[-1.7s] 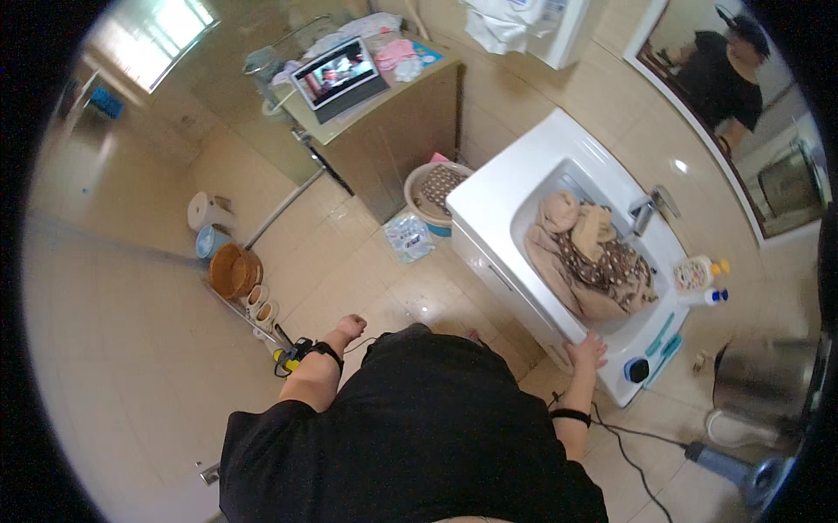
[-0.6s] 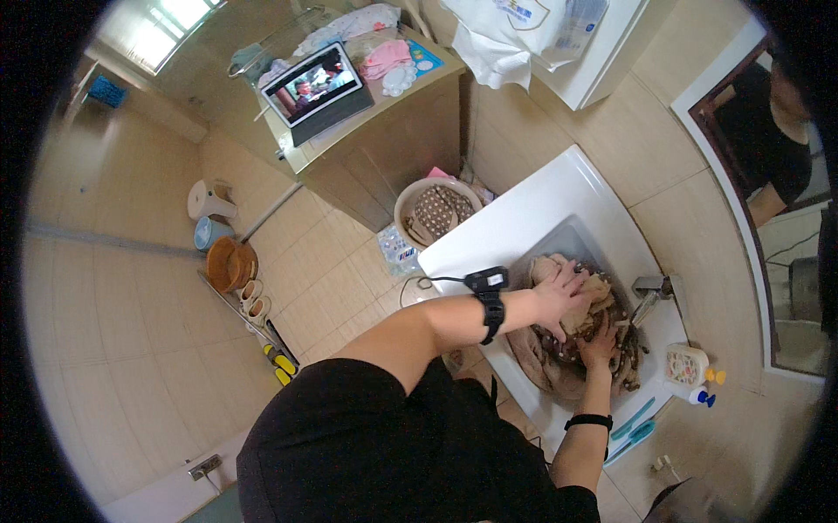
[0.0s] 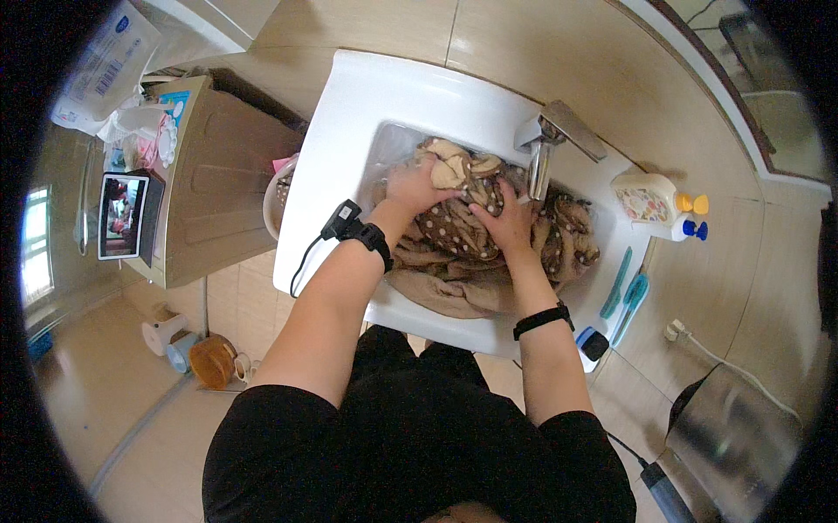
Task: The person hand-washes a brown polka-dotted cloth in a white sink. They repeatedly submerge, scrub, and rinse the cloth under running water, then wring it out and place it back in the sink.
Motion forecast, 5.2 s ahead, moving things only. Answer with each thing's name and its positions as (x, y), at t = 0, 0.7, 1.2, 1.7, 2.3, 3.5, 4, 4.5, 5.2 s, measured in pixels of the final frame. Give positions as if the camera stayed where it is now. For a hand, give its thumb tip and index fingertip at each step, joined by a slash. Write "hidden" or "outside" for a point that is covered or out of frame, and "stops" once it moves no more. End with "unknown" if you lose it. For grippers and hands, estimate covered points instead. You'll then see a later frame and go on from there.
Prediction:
brown polka-dotted cloth: (484, 235) (503, 242) (494, 240) (479, 235) (487, 239) (494, 239) (489, 250) (493, 239) (480, 235)
left hand: (460, 195)/(430, 156) (462, 203)/(452, 142) (462, 191)/(452, 178) (386, 185)/(374, 162) (446, 191)/(438, 161) (468, 229)/(461, 198) (464, 200)/(458, 184) (489, 223)/(485, 186) (399, 205)/(398, 189)
right hand: (474, 208)/(502, 183) (553, 303)/(557, 300) (565, 278)/(591, 268) (471, 235)/(477, 229) (436, 213)/(458, 186) (457, 257)/(482, 226) (459, 217)/(473, 201) (490, 240)/(511, 215) (525, 238)/(544, 225)

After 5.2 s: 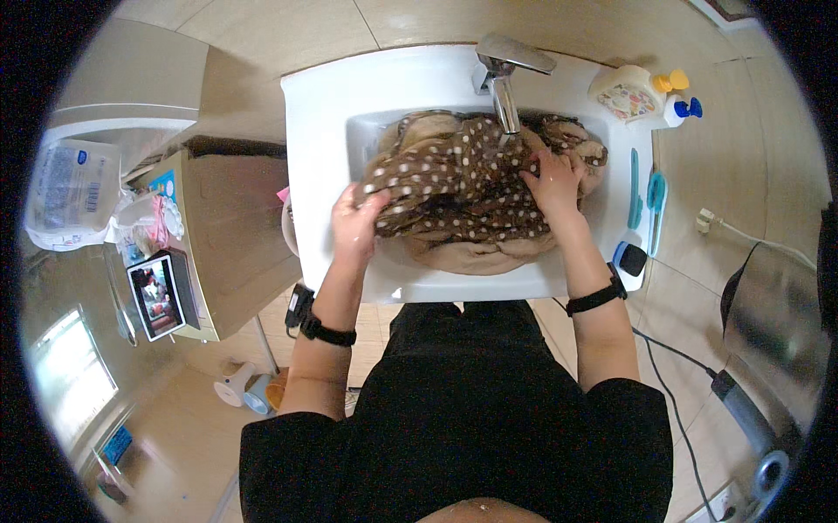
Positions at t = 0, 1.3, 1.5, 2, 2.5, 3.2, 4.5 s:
brown polka-dotted cloth: (478, 190) (478, 205) (477, 211) (479, 188) (462, 187) (489, 187) (489, 188)
left hand: (384, 191)/(379, 178) (448, 186)/(451, 163) (459, 169)/(458, 155) (414, 170)/(415, 168) (378, 157)/(357, 136) (448, 202)/(444, 192) (344, 214)/(308, 182)
right hand: (523, 178)/(537, 158) (467, 176)/(479, 170) (475, 160)/(481, 163) (471, 159)/(461, 162) (501, 175)/(517, 152) (569, 213)/(583, 198) (385, 220)/(389, 186)

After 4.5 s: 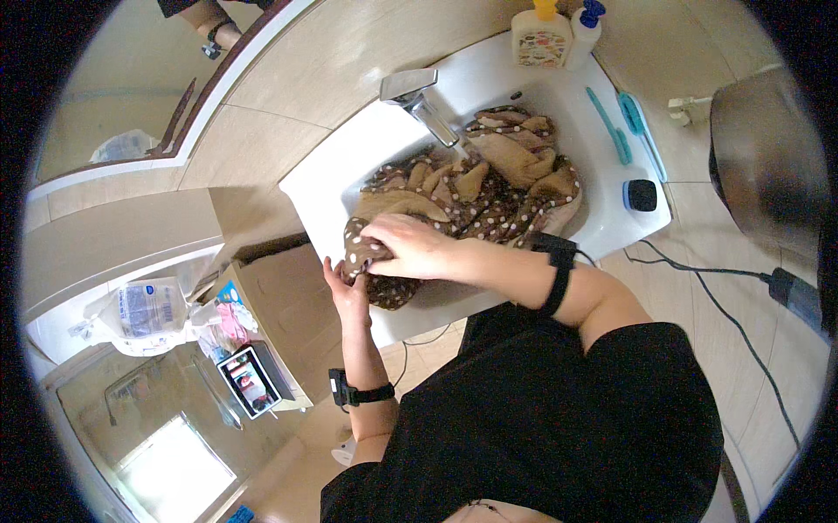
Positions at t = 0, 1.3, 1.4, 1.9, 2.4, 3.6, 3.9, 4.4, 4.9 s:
brown polka-dotted cloth: (465, 199) (454, 210) (448, 213) (415, 224) (444, 211) (446, 214) (450, 207) (449, 222) (442, 212)
left hand: (362, 270)/(327, 255) (422, 245)/(411, 243) (396, 251)/(383, 241) (323, 248)/(302, 242) (477, 197)/(454, 160) (459, 184)/(440, 159) (482, 199)/(463, 171) (472, 157)/(466, 148) (431, 181)/(427, 188)
right hand: (377, 264)/(369, 237) (488, 184)/(492, 168) (478, 177)/(488, 177) (461, 207)/(456, 189) (489, 204)/(490, 179) (475, 228)/(486, 218) (492, 194)/(508, 168) (477, 154)/(480, 144) (429, 176)/(440, 173)

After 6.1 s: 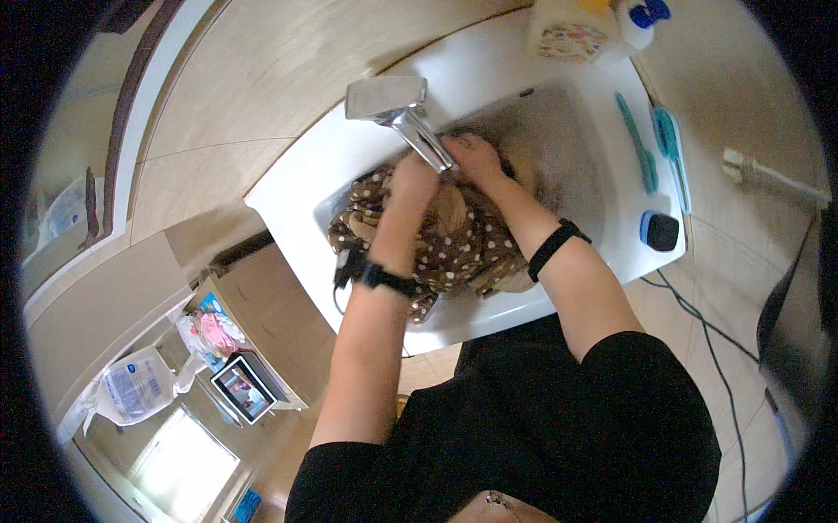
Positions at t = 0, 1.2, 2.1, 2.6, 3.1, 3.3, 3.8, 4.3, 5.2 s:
brown polka-dotted cloth: (439, 233) (437, 230) (437, 233) (418, 252) (457, 223) (467, 223) (470, 208) (471, 209) (467, 222)
left hand: (436, 156)/(428, 155) (480, 194)/(464, 172) (392, 193)/(365, 181) (416, 277)/(393, 263) (421, 220)/(393, 211) (422, 212)/(397, 204) (387, 191)/(373, 192) (414, 181)/(394, 167) (407, 199)/(389, 206)
right hand: (443, 147)/(451, 146) (491, 160)/(499, 141) (427, 197)/(430, 160) (426, 250)/(403, 218) (423, 222)/(420, 186) (419, 214)/(422, 181) (405, 170)/(389, 126) (478, 160)/(466, 142) (493, 203)/(477, 174)

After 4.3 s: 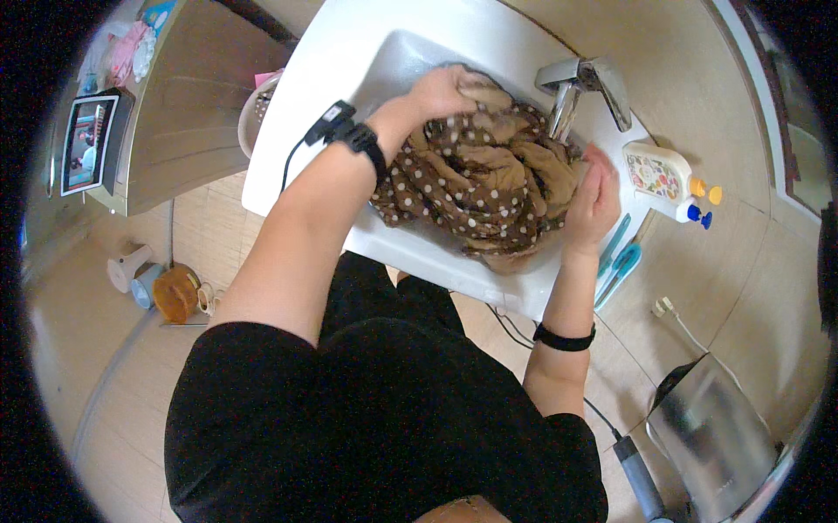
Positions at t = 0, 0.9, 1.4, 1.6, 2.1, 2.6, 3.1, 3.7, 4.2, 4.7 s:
brown polka-dotted cloth: (482, 170) (469, 174) (477, 174) (473, 175) (490, 184) (531, 199) (527, 192) (533, 190) (534, 189) (527, 195)
left hand: (476, 110)/(468, 85) (451, 112)/(416, 99) (510, 215)/(514, 186) (504, 250)/(516, 219) (424, 117)/(414, 115) (545, 188)/(512, 161) (481, 139)/(479, 137) (467, 151)/(473, 141) (458, 158)/(463, 146) (384, 186)/(388, 178)
right hand: (588, 165)/(588, 149) (507, 184)/(517, 157) (409, 175)/(428, 128) (421, 192)/(435, 158) (543, 216)/(545, 207) (599, 250)/(616, 216) (501, 227)/(529, 190) (500, 225)/(524, 190) (503, 220)/(523, 188) (513, 206)/(528, 179)

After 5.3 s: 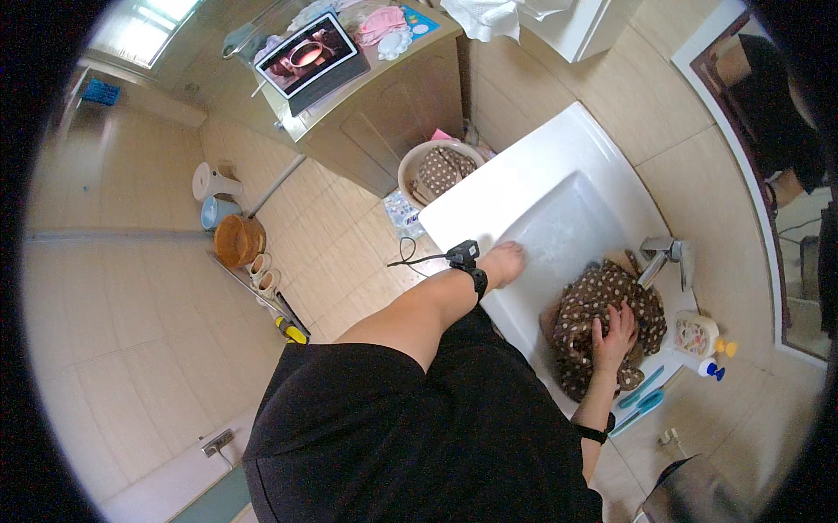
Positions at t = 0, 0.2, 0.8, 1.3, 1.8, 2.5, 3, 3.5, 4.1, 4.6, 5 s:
brown polka-dotted cloth: (602, 324) (604, 325) (602, 326) (603, 324) (603, 324) (609, 311) (620, 304) (614, 307) (621, 289) (617, 252) hidden
white door with green glass panel: (196, 494) (196, 494) (196, 494) (196, 494) (196, 494) (196, 494) (232, 508) (221, 477) (180, 461) stops
left hand: (508, 271)/(513, 266) (509, 269)/(514, 265) (505, 271)/(512, 267) (506, 274)/(512, 271) (508, 274)/(516, 268) (336, 289)/(327, 277) (235, 439)/(230, 442) (237, 444)/(224, 454) (334, 353)/(334, 358) (273, 343)/(271, 349) (337, 451)/(339, 455)
right hand: (596, 321)/(611, 306) (596, 320)/(610, 305) (597, 318)/(610, 306) (598, 320)/(610, 306) (598, 320)/(611, 307) (605, 301)/(618, 290) (631, 291)/(642, 278) (623, 295)/(634, 283) (600, 297)/(614, 283) (602, 289)/(615, 274) (604, 278)/(615, 262)

